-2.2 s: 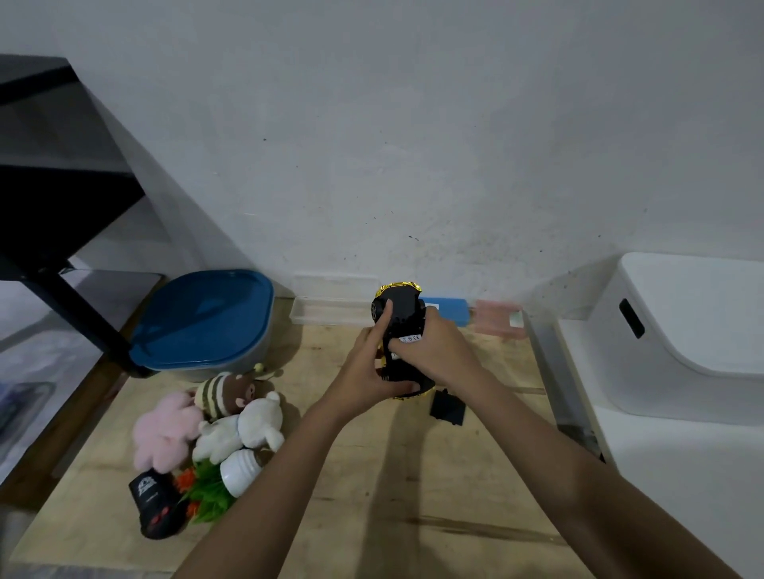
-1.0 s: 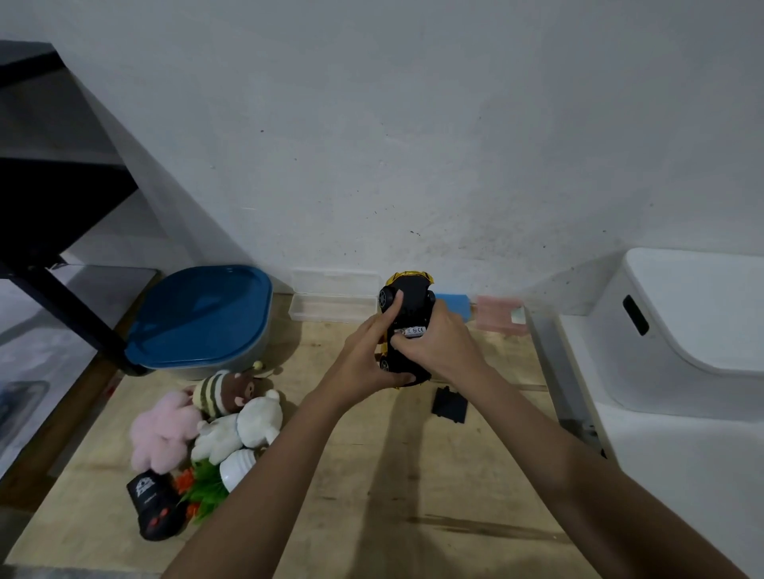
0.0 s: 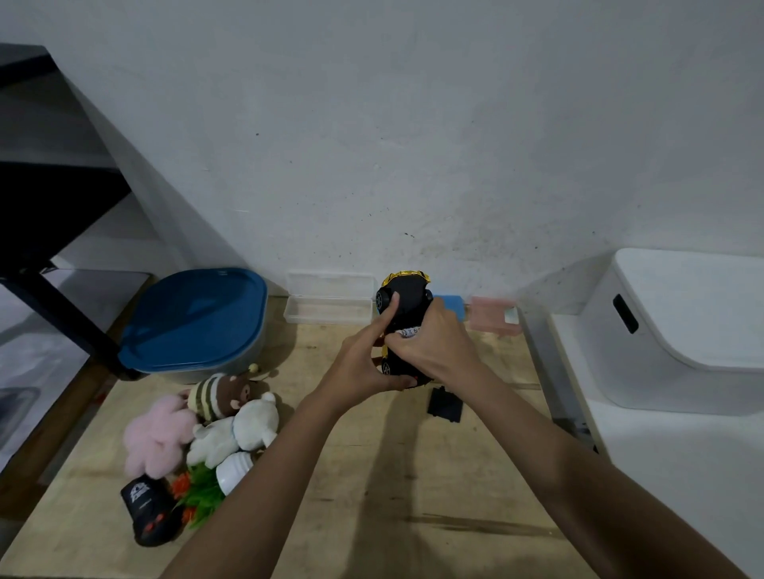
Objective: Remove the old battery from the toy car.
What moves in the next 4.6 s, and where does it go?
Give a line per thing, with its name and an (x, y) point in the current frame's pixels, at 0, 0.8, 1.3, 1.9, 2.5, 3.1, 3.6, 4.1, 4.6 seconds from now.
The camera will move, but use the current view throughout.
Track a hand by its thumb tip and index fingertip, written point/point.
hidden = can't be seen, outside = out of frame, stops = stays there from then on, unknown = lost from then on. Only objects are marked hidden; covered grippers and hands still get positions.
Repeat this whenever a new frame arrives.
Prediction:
gold toy car with black underside: (405, 326) (396, 335) (390, 329) (391, 310) (386, 290) (393, 292) (393, 292) (386, 286) (393, 289)
white battery: (408, 332) (390, 337) (449, 288) (466, 287) (440, 304) (442, 309) (451, 309) (447, 312) (455, 312)
white battery: hidden (393, 349) (391, 342) (395, 323) (398, 303) (405, 308) (403, 306) (397, 299) (406, 301)
blue and white battery: hidden hidden (455, 308) (471, 305) hidden hidden hidden hidden hidden
left hand: (416, 382)/(398, 291) (405, 384)/(388, 294) (398, 377)/(376, 288) (403, 355)/(372, 271) (417, 333)/(362, 262) (421, 337)/(374, 264) (419, 339)/(370, 262) (416, 330)/(363, 253) (423, 334)/(371, 254)
right hand: (388, 332)/(416, 317) (394, 339)/(388, 330) (453, 278)/(441, 284) (466, 272)/(459, 277) (420, 294)/(411, 294) (429, 297)/(420, 297) (429, 298)/(420, 300) (420, 301)/(416, 287) (428, 301)/(424, 291)

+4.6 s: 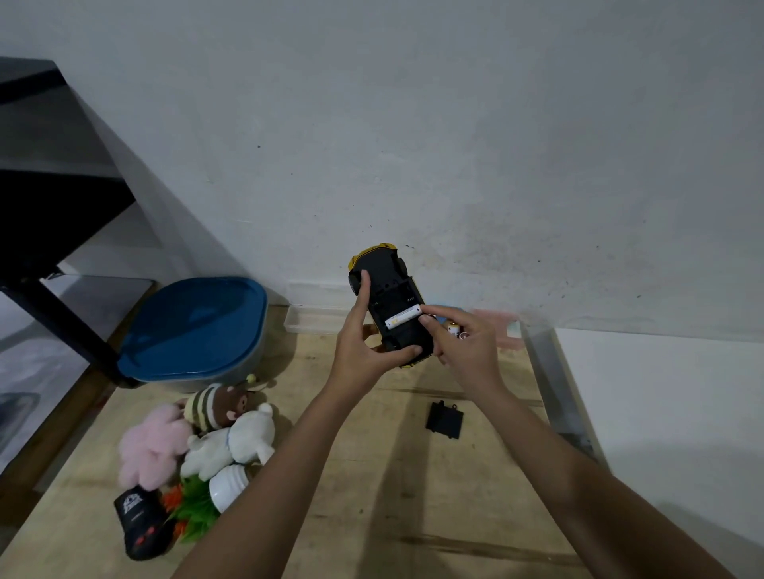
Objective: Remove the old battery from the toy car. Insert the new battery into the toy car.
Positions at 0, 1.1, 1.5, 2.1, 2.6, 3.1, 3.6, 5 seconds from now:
gold toy car with black underside: (390, 304) (381, 318) (377, 325) (358, 386) (392, 389) (387, 401) stops
white battery: (454, 328) (419, 317) hidden hidden hidden hidden hidden hidden
white battery: (403, 316) (389, 326) (423, 308) (465, 378) (490, 394) hidden hidden hidden
blue and white battery: hidden hidden hidden (468, 393) (493, 410) hidden hidden hidden
left hand: (420, 350)/(369, 268) (404, 361)/(361, 280) (403, 361)/(355, 286) (373, 420)/(346, 374) (408, 408)/(389, 370) (451, 361)/(439, 339) (479, 351)/(472, 332) (488, 328)/(479, 322)
right hand: (426, 317)/(422, 307) (395, 317)/(391, 317) (435, 293)/(420, 296) (458, 365)/(458, 369) (476, 373)/(481, 378) (511, 324)/(517, 337) (497, 336)/(493, 322) (513, 321)/(509, 323)

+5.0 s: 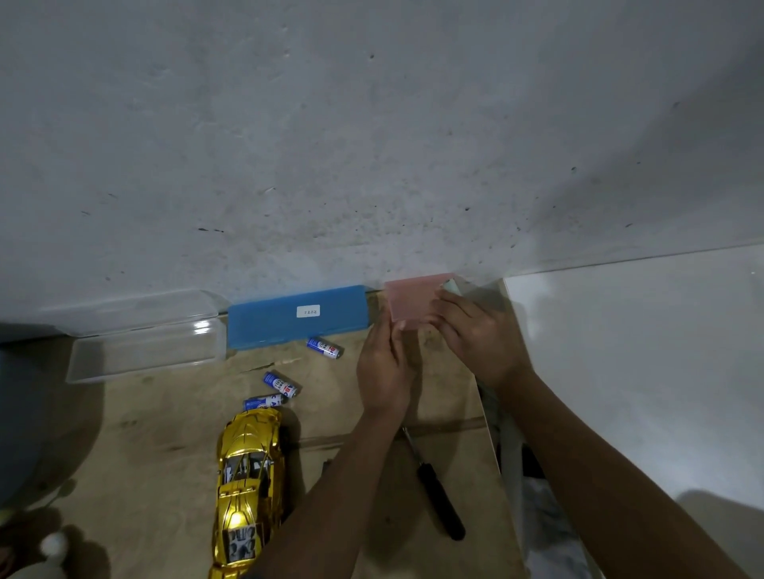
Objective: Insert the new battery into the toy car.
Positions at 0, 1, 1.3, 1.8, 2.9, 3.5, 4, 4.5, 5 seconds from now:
gold toy car with black underside: (248, 492) (248, 492) (248, 492) (248, 492) (248, 492) (255, 461) (244, 469) (122, 455) (44, 512)
white battery: hidden (446, 294) (414, 303) (401, 316) stops
blue and white battery: hidden hidden hidden (443, 315) (427, 300) hidden hidden hidden hidden
blue and white battery: (281, 384) (281, 384) (281, 384) (281, 384) (281, 384) (281, 384) (289, 383) (136, 431) (31, 477)
left hand: (399, 323)/(390, 302) (402, 337)/(387, 307) (399, 339)/(384, 311) (394, 338)/(385, 312) (399, 332)/(396, 311) (327, 552)/(273, 492) (271, 510)/(222, 438) (73, 472)/(105, 400) outside
right hand: (433, 311)/(432, 301) (423, 282)/(431, 285) (395, 308)/(396, 295) (421, 304)/(422, 293) (424, 335)/(419, 323) (300, 396)/(276, 378) (298, 392)/(284, 394) (139, 434)/(119, 422) (22, 472)/(53, 467)

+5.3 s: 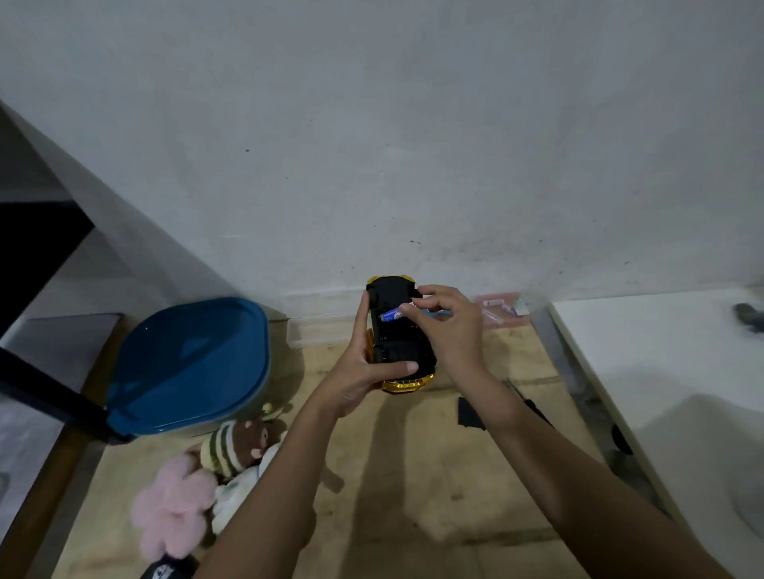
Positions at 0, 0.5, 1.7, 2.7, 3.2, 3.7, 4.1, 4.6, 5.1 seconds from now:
gold toy car with black underside: (399, 334) (397, 310) (382, 305) (336, 315) (344, 302) (347, 291) (348, 289) (349, 292) (361, 306)
blue and white battery: (395, 314) (396, 295) (382, 294) (334, 306) (342, 295) (344, 288) (346, 282) (348, 283) (362, 296)
blue and white battery: (413, 363) (413, 363) (413, 363) (411, 354) (351, 306) (345, 300) (340, 295) (345, 296) (359, 307)
left hand: (416, 371)/(376, 290) (413, 358)/(366, 272) (399, 362)/(351, 265) (348, 358)/(310, 289) (357, 348)/(317, 277) (363, 342)/(320, 265) (362, 340)/(321, 262) (365, 339)/(327, 262) (377, 349)/(342, 277)
right hand: (403, 304)/(410, 302) (409, 291)/(413, 280) (398, 293)/(397, 291) (411, 355)/(405, 347) (352, 307)/(349, 298) (339, 297)/(329, 292) (345, 291)/(337, 285) (349, 294)/(345, 295) (368, 312)/(359, 307)

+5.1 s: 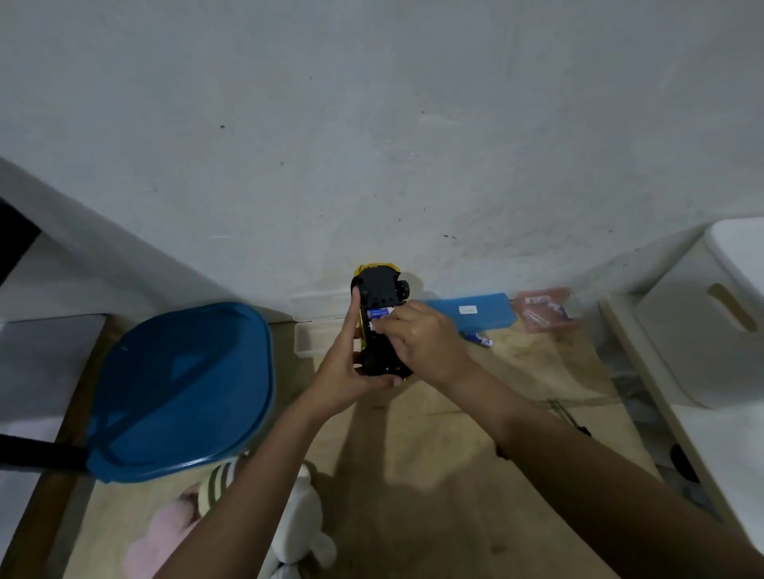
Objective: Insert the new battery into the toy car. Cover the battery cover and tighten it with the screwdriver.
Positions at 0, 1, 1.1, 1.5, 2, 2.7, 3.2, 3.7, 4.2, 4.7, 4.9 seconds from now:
gold toy car with black underside: (381, 321) (356, 325) (351, 323) (356, 315) (357, 292) (437, 369) (435, 427) (410, 425) (411, 414) (396, 412) (396, 415)
blue and white battery: (382, 312) (354, 318) (348, 315) (354, 307) (358, 283) (437, 361) (435, 417) (408, 415) (401, 401) hidden hidden
blue and white battery: (378, 325) (357, 328) (352, 325) (357, 317) (360, 297) (440, 375) (436, 428) (410, 426) (401, 414) hidden hidden
blue and white battery: (479, 339) (476, 342) (470, 353) (374, 331) (369, 309) (442, 390) (446, 454) (420, 452) (415, 443) hidden hidden
black battery cover: (501, 452) (501, 452) (501, 452) (501, 452) (501, 452) (511, 447) (517, 443) (518, 450) (437, 399) (397, 404) (395, 407)
left hand: (401, 380)/(357, 288) (379, 374)/(326, 299) (373, 372)/(321, 297) (379, 369)/(328, 289) (389, 354)/(323, 259) (456, 436)/(411, 333) (451, 485)/(411, 388) (428, 480)/(380, 390) (420, 485)/(377, 369) (408, 488)/(361, 363) (407, 490)/(360, 363)
right hand: (389, 332)/(378, 325) (482, 350)/(478, 343) (473, 354)/(472, 348) (379, 332)/(376, 322) (374, 305)/(386, 283) (451, 378)/(460, 378) (521, 460)/(535, 425) (528, 455)/(531, 440) (456, 394)/(453, 380) (417, 399)/(412, 386) (414, 399)/(410, 388)

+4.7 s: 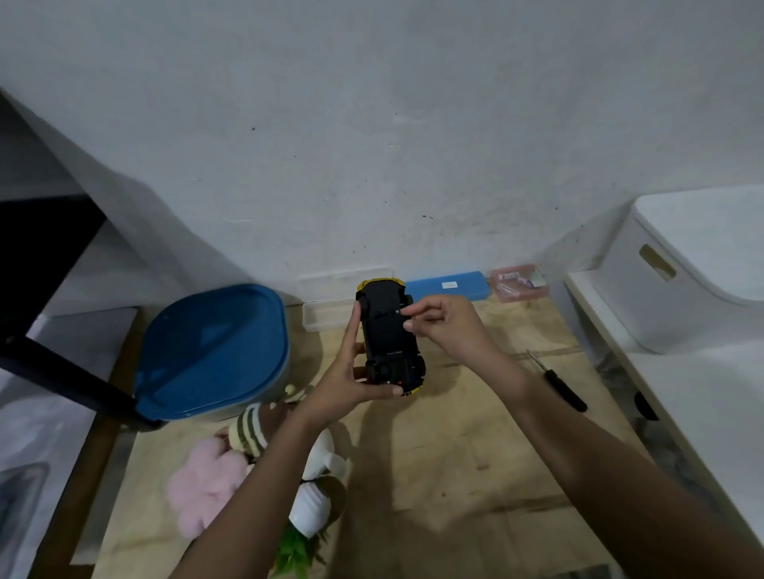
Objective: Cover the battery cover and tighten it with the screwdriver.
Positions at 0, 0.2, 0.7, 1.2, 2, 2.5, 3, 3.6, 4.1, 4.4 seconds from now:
gold toy car with black underside: (389, 337) (389, 337) (380, 322) (378, 299) (408, 337) (450, 379) (424, 340) (381, 314) (371, 313) (365, 313)
black battery cover: (389, 331) (388, 331) (379, 318) (378, 301) (407, 340) (447, 379) (422, 342) (382, 313) (373, 313) (369, 313)
black-handled screwdriver: (560, 386) (560, 386) (560, 386) (560, 386) (560, 386) (553, 383) (518, 313) (431, 287) (422, 289) (416, 290)
left hand: (401, 393)/(360, 303) (400, 392)/(359, 301) (392, 375)/(351, 284) (398, 354)/(344, 267) (404, 331)/(384, 298) (446, 369)/(420, 339) (418, 333)/(388, 303) (376, 307)/(337, 279) (365, 307)/(328, 280) (360, 307)/(322, 278)
right hand: (405, 326)/(400, 315) (402, 324)/(399, 315) (392, 310)/(390, 301) (387, 296)/(387, 274) (424, 340)/(427, 316) (560, 389)/(568, 380) (512, 307)/(516, 306) (425, 285)/(434, 284) (415, 287)/(422, 287) (409, 291)/(415, 287)

